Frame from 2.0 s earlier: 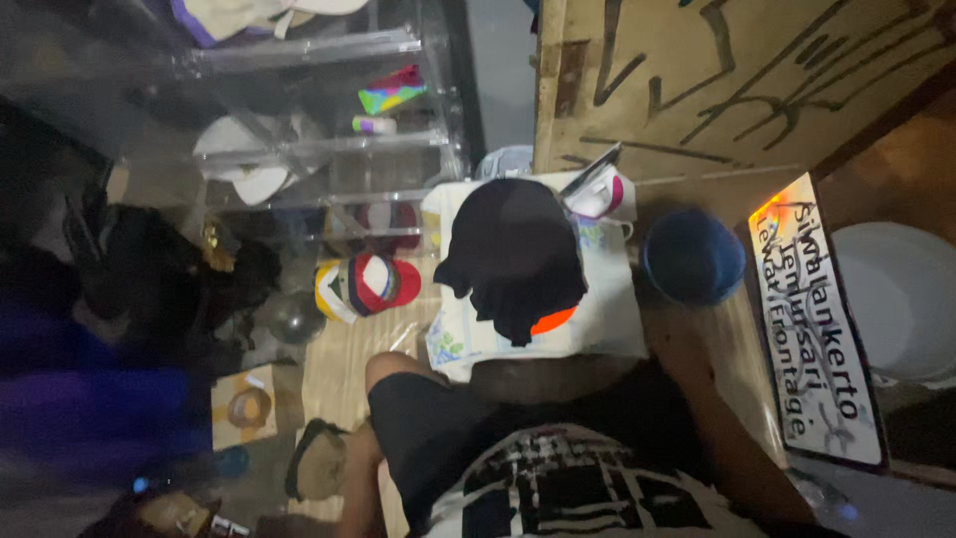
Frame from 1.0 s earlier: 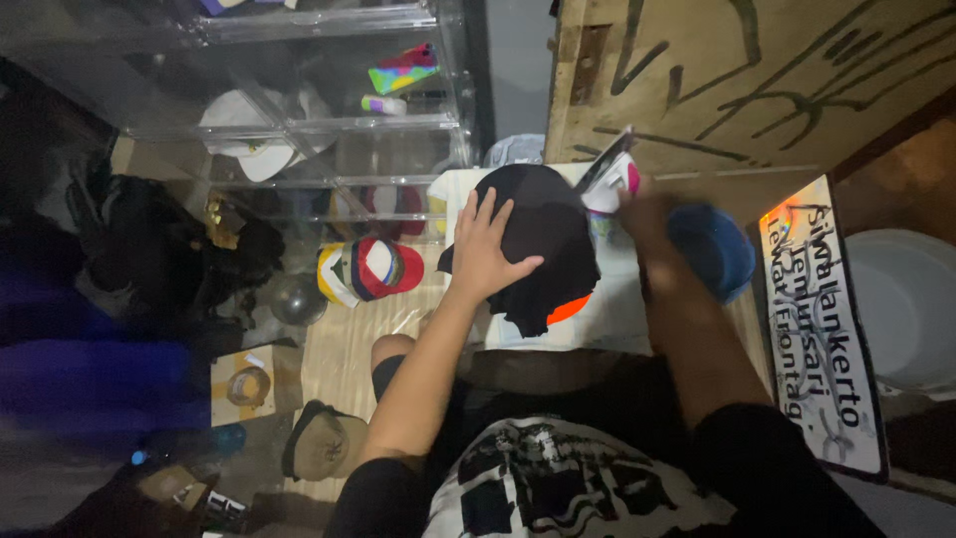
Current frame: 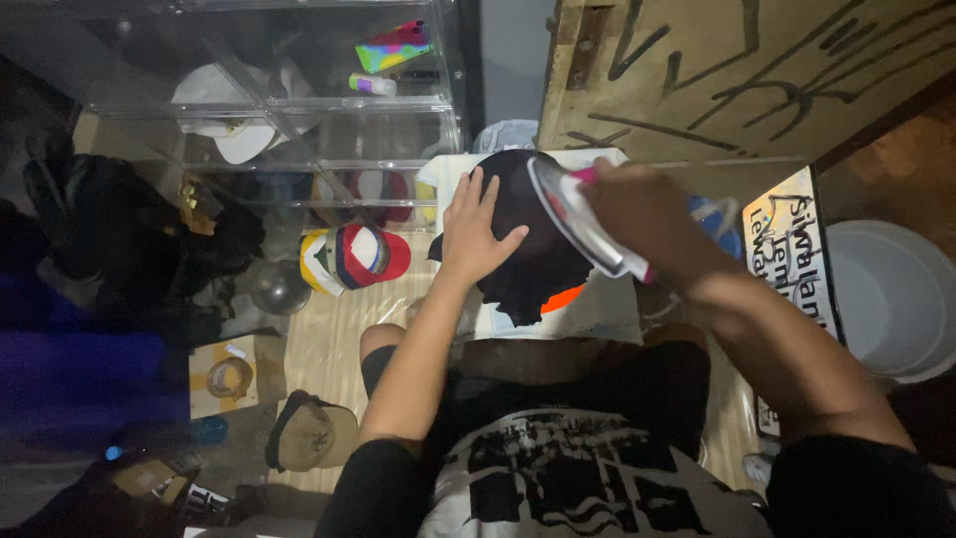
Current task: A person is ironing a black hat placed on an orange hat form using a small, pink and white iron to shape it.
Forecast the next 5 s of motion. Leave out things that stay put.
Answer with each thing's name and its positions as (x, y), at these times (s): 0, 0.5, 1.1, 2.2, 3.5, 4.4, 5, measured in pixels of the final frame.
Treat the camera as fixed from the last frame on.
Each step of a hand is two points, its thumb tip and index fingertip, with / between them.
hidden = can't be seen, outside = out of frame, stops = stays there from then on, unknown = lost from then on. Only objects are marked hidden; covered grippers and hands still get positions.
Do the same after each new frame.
pink and white iron: (586, 217) (566, 213) (563, 205) (583, 232) (565, 207) (572, 230) (564, 206)
right hand: (588, 191)/(610, 192) (562, 180)/(583, 192) (560, 168)/(582, 174) (578, 205)/(598, 210) (567, 172)/(579, 181) (565, 198)/(577, 217) (564, 179)/(581, 181)

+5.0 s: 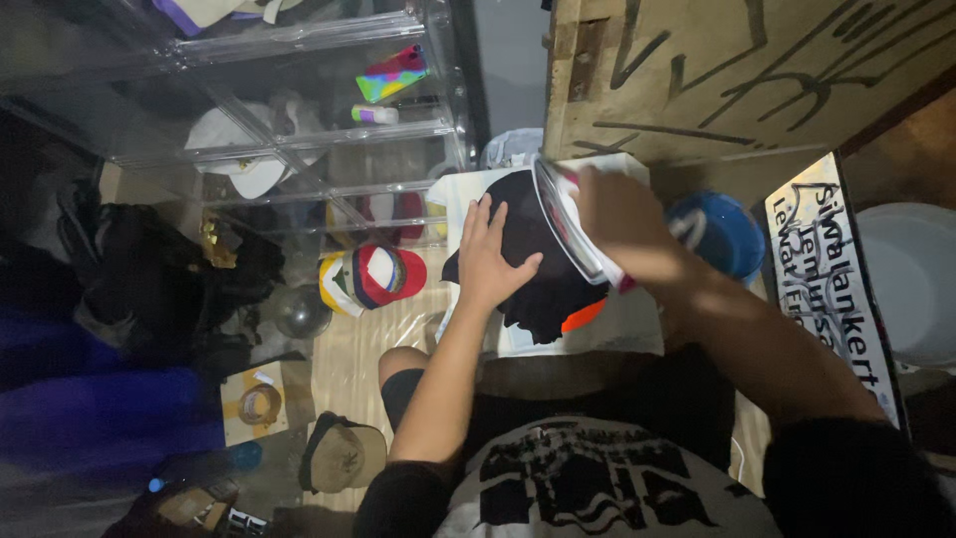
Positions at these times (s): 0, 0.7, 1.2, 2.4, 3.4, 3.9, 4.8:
pink and white iron: (575, 221) (622, 240) (640, 244) (580, 230) (562, 211) (554, 191) (586, 238)
left hand: (542, 267)/(505, 213) (496, 249)/(474, 219) (512, 239)/(489, 203) (524, 246)/(491, 207) stops
right hand: (573, 200)/(591, 200) (632, 221)/(628, 227) (644, 215)/(657, 205) (573, 206)/(592, 206) (551, 183)/(560, 175) (548, 162)/(558, 164) (591, 214)/(604, 225)

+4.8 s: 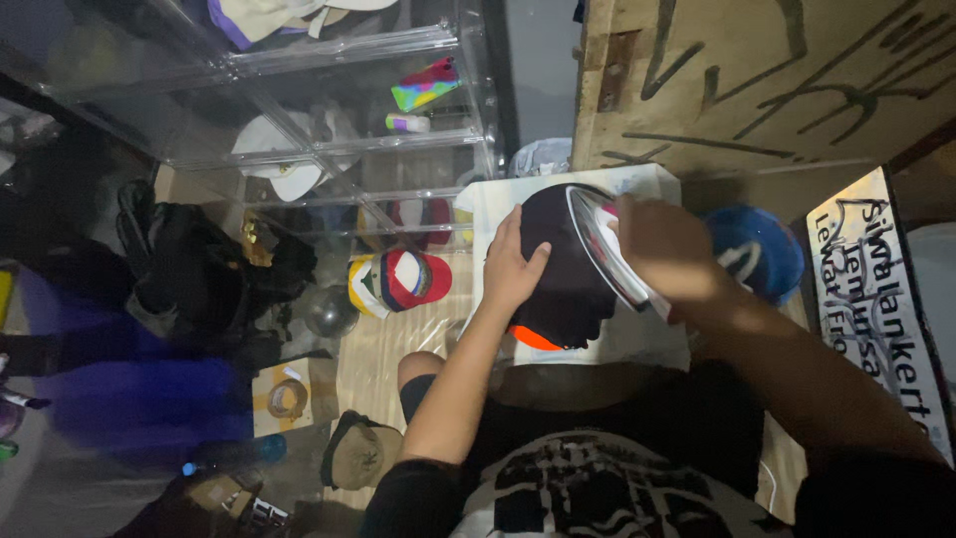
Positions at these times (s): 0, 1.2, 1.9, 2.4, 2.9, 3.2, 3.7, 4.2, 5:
pink and white iron: (612, 248) (605, 246) (596, 238) (568, 202) (561, 196) (555, 205) (561, 198) stops
right hand: (617, 224)/(631, 236) (602, 228)/(617, 234) (596, 216)/(609, 220) (565, 179)/(574, 170) (551, 171)/(560, 164) (542, 191)/(552, 178) (552, 179)/(566, 169) (547, 181)/(555, 173) (556, 169)/(564, 165)

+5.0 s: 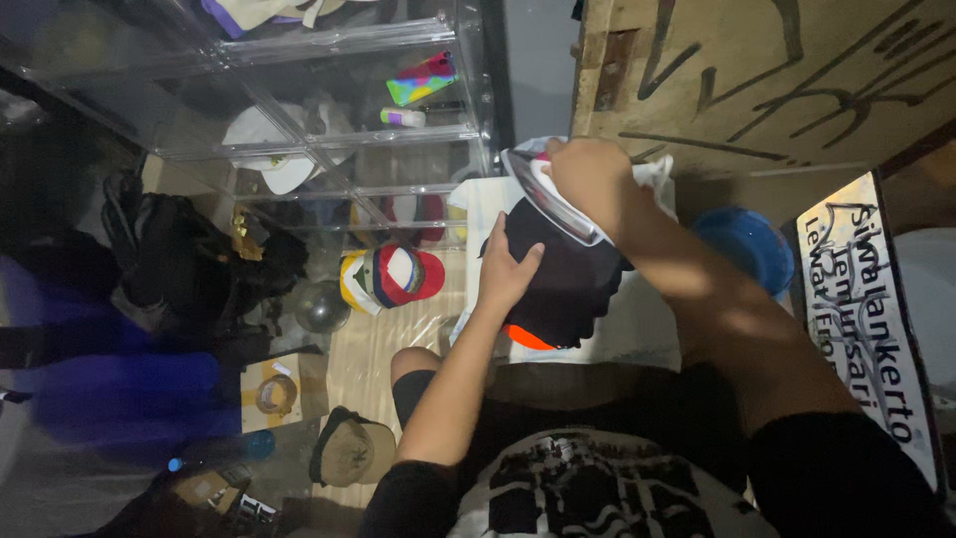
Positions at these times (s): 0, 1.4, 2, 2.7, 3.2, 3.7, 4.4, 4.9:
right hand: (553, 166)/(561, 162) (541, 181)/(547, 169) (543, 173)/(556, 169) (549, 175)/(558, 167) (553, 171)/(564, 165) (559, 168)/(573, 160) (558, 167)/(579, 165) (563, 172)/(585, 174)

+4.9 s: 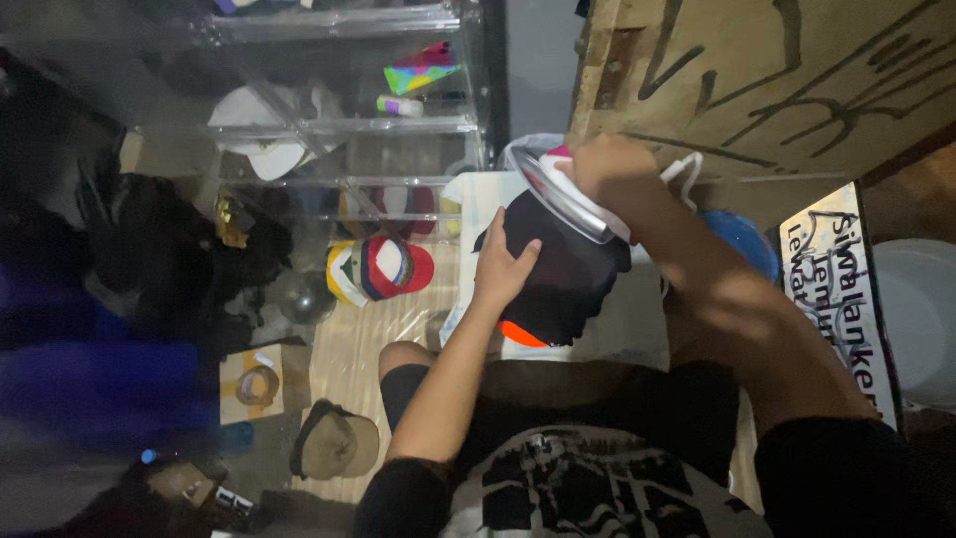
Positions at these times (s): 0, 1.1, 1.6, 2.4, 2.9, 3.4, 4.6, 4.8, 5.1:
pink and white iron: (571, 193) (576, 198) (577, 204) (579, 201) (613, 201) (621, 226) (610, 242) (596, 222) (616, 248)
left hand: (539, 250)/(503, 216) (536, 249)/(501, 217) (538, 249)/(503, 217) (497, 310)/(455, 319) (501, 302)/(485, 293) (488, 232)/(469, 209) (590, 324)/(512, 247) stops
right hand: (562, 170)/(584, 174) (570, 177)/(590, 180) (560, 178)/(581, 175) (573, 179)/(588, 172) (612, 181)/(635, 179) (625, 208)/(645, 206) (611, 216)/(629, 215) (582, 189)/(609, 202) (617, 226)/(630, 232)

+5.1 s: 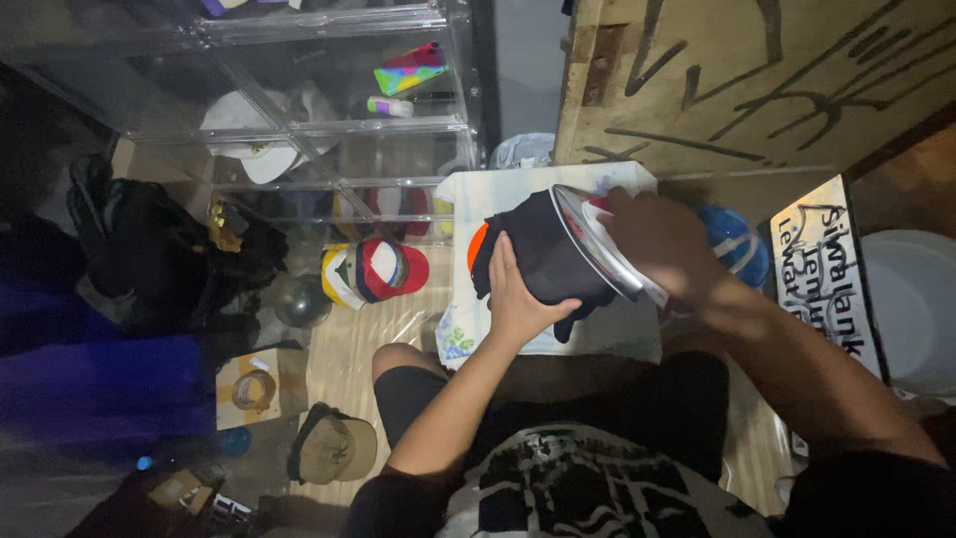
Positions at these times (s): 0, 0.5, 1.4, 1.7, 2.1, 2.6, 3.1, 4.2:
pink and white iron: (605, 242) (608, 235) (601, 236) (593, 228) (594, 234) (587, 219) (575, 204) (581, 201)
right hand: (605, 220)/(619, 226) (617, 223)/(623, 203) (610, 219)/(615, 200) (601, 210)/(619, 205) (609, 214)/(617, 225) (605, 199)/(611, 206) (595, 175)/(600, 191) (605, 180)/(607, 187)

